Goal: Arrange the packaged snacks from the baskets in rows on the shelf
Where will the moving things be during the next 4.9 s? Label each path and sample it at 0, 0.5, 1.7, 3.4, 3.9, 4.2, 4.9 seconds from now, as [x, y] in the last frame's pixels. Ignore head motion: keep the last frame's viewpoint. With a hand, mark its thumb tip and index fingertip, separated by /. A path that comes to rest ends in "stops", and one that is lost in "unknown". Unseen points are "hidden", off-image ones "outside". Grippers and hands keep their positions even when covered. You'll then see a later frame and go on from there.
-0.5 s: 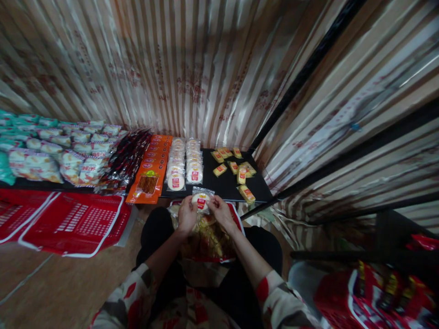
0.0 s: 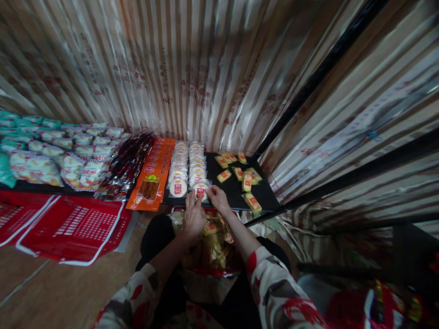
round white rice cracker packet: hidden hidden hidden [204, 223] [199, 210] [199, 202] [197, 188]
left hand: [199, 210]/[203, 196] [200, 208]/[200, 194] [201, 202]/[202, 187] [214, 249]/[219, 235] [195, 212]/[194, 212] [195, 206]/[193, 198] [195, 203]/[199, 192]
right hand: [206, 190]/[206, 190] [202, 189]/[205, 184] [203, 184]/[206, 178] [214, 216]/[209, 218] [207, 204]/[206, 199] [205, 200]/[207, 195] [204, 186]/[204, 183]

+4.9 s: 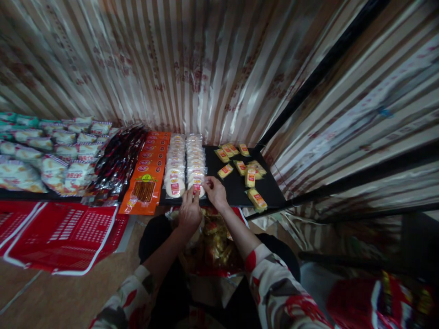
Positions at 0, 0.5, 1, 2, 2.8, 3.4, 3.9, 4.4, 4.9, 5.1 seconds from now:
round white rice cracker packet: hidden hidden hidden [197, 225] [184, 212] [176, 192] [177, 186] stops
left hand: [195, 203]/[199, 190] [197, 203]/[199, 189] [190, 218]/[196, 213] [190, 231]/[192, 215] [180, 214]/[175, 203] [177, 197]/[169, 184] [179, 191]/[172, 179] [179, 190]/[173, 179] [187, 233]/[189, 226] [188, 237]/[189, 234]
right hand: [204, 184]/[204, 181] [204, 181]/[206, 177] [199, 219]/[199, 217] [207, 235]/[206, 235] [190, 210]/[193, 208] [187, 191]/[187, 182] [195, 192]/[195, 181] [194, 192]/[195, 181] [197, 229]/[191, 221] [195, 242]/[190, 231]

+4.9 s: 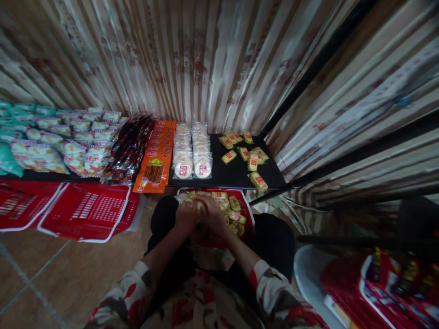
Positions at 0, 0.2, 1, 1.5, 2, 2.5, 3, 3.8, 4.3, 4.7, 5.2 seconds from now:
round white rice cracker packet: hidden hidden hidden [205, 215] [208, 212] [207, 197] [202, 177] [203, 169] stops
left hand: [195, 210]/[196, 205] [195, 214]/[196, 212] [198, 216]/[201, 212] [199, 213]/[203, 207] [200, 209]/[201, 202] [200, 202]/[198, 197] [200, 193]/[205, 180] [201, 190]/[206, 175] [197, 192]/[202, 183] [192, 214]/[193, 212] [194, 206]/[198, 205]
right hand: [203, 206]/[198, 200] [201, 219]/[197, 210] [204, 226]/[200, 219] [209, 221]/[206, 214] [215, 206]/[214, 202] [214, 196]/[216, 193] [207, 173]/[209, 173] [208, 172]/[210, 167] [212, 177]/[214, 171] [197, 227]/[191, 213] [200, 224]/[197, 211]

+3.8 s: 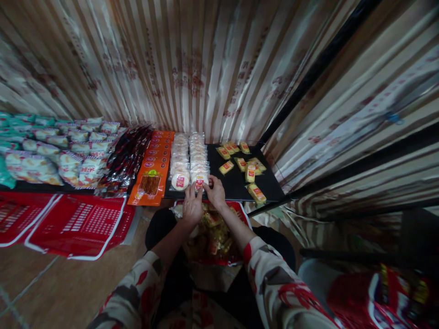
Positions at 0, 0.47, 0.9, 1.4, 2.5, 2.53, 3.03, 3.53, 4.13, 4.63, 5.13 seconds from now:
round white rice cracker packet: hidden hidden hidden [195, 235] [205, 203] [205, 200] [203, 188] [202, 183] stops
left hand: [198, 203]/[202, 188] [193, 205]/[198, 196] [188, 229]/[189, 227] [190, 220]/[194, 220] [196, 195]/[197, 192] [196, 195]/[197, 192] [197, 191]/[193, 178] [196, 191]/[199, 182] [210, 205]/[217, 197] unknown
right hand: [204, 185]/[207, 179] [209, 190]/[211, 184] [193, 243]/[187, 228] [196, 241]/[193, 226] [211, 202]/[209, 201] [210, 199]/[208, 199] [208, 186]/[209, 185] [207, 182]/[210, 179] [212, 187]/[214, 180] [193, 223]/[187, 215] [180, 217]/[180, 214]

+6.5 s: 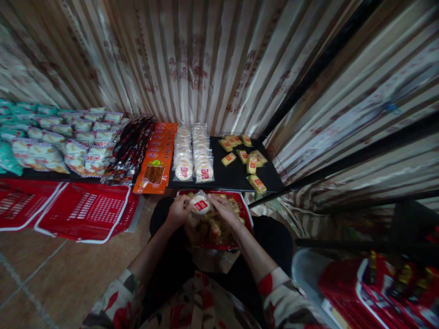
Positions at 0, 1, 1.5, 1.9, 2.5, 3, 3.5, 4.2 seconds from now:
round white rice cracker packet: [200, 205] [191, 188] [184, 176] [184, 174] stops
left hand: [191, 205]/[191, 203] [187, 185]/[188, 174] [185, 181]/[182, 169] [186, 180]/[182, 168] [187, 176]/[182, 164] [194, 206]/[195, 206] [198, 215]/[198, 211] [198, 192]/[201, 203]
right hand: [208, 197]/[205, 201] [194, 189]/[195, 190] [189, 179]/[188, 179] [206, 177]/[208, 167] [205, 178]/[209, 167] [202, 207]/[196, 202] [204, 222]/[197, 219] [212, 208]/[209, 204]

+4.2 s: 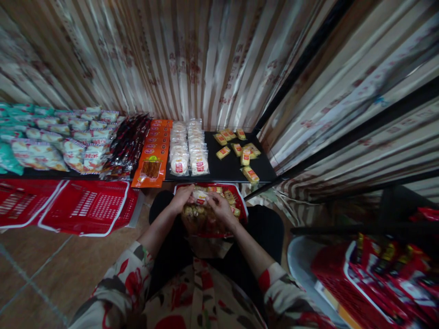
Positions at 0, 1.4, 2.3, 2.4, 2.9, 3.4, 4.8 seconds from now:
round white rice cracker packet: [200, 196] [201, 172] [200, 167] stops
left hand: [194, 185]/[197, 194] [195, 176]/[194, 173] [196, 170]/[194, 164] [196, 170]/[194, 164] [182, 198]/[182, 200] [185, 206]/[186, 207] [180, 193]/[184, 192]
right hand: [207, 198]/[204, 195] [207, 173]/[207, 169] [206, 168]/[208, 166] [206, 168]/[208, 166] [186, 208]/[185, 207] [191, 217]/[190, 214] [199, 204]/[197, 201]

